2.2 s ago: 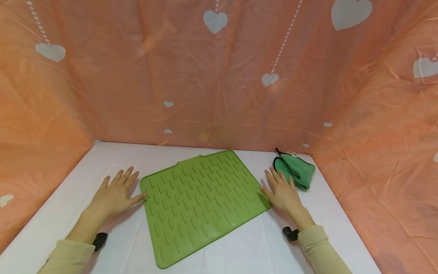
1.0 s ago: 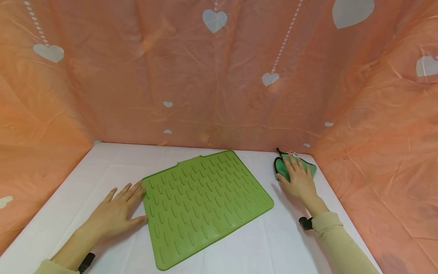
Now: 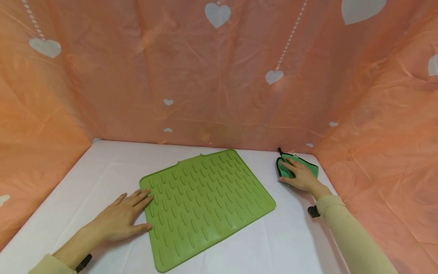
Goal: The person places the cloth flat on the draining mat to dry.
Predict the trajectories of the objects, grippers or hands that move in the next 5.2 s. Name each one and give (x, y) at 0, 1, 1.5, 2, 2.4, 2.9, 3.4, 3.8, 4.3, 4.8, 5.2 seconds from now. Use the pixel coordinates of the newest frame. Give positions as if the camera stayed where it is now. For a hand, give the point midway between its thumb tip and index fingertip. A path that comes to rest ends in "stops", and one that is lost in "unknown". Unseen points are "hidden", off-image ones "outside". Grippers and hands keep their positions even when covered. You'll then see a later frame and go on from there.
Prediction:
green cloth with black trim: (296, 168) (295, 170) (295, 168) (281, 162) (258, 162) (226, 176) (208, 191) (209, 194) (210, 200) stops
left hand: (150, 211) (151, 212) (151, 212) (151, 212) (151, 212) (151, 212) (151, 212) (152, 212) (168, 205) (181, 202) (184, 203)
right hand: (278, 170) (286, 167) (290, 164) (276, 158) (256, 160) (225, 175) (202, 196) (196, 212) (197, 192) (193, 186) (193, 186)

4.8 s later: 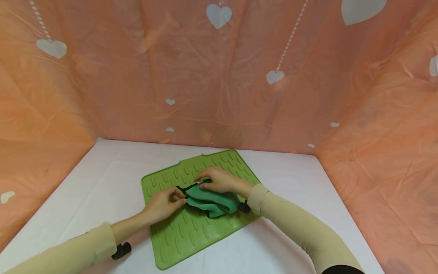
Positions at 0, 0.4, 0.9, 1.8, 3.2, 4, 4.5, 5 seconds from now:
green cloth with black trim: (211, 200) (213, 201) (212, 195) (209, 189) (212, 194) (208, 191) (203, 185) (197, 185)
left hand: (182, 200) (185, 201) (181, 194) (160, 194) (201, 177) (180, 173) (163, 177) (158, 180)
right hand: (194, 185) (194, 185) (202, 171) (242, 166) (246, 180) (245, 164) (237, 154) (225, 152)

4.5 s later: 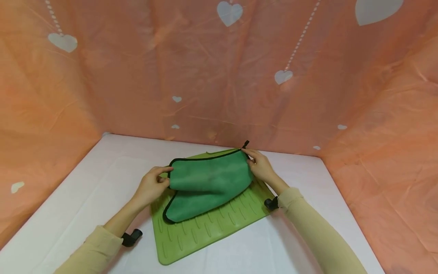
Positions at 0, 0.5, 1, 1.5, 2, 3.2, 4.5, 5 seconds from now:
left hand: (168, 174) (162, 177) (161, 178) (161, 177) (169, 192) (178, 215) (194, 235) (189, 239)
right hand: (241, 154) (229, 152) (226, 154) (226, 154) (234, 162) (217, 193) (234, 203) (244, 202)

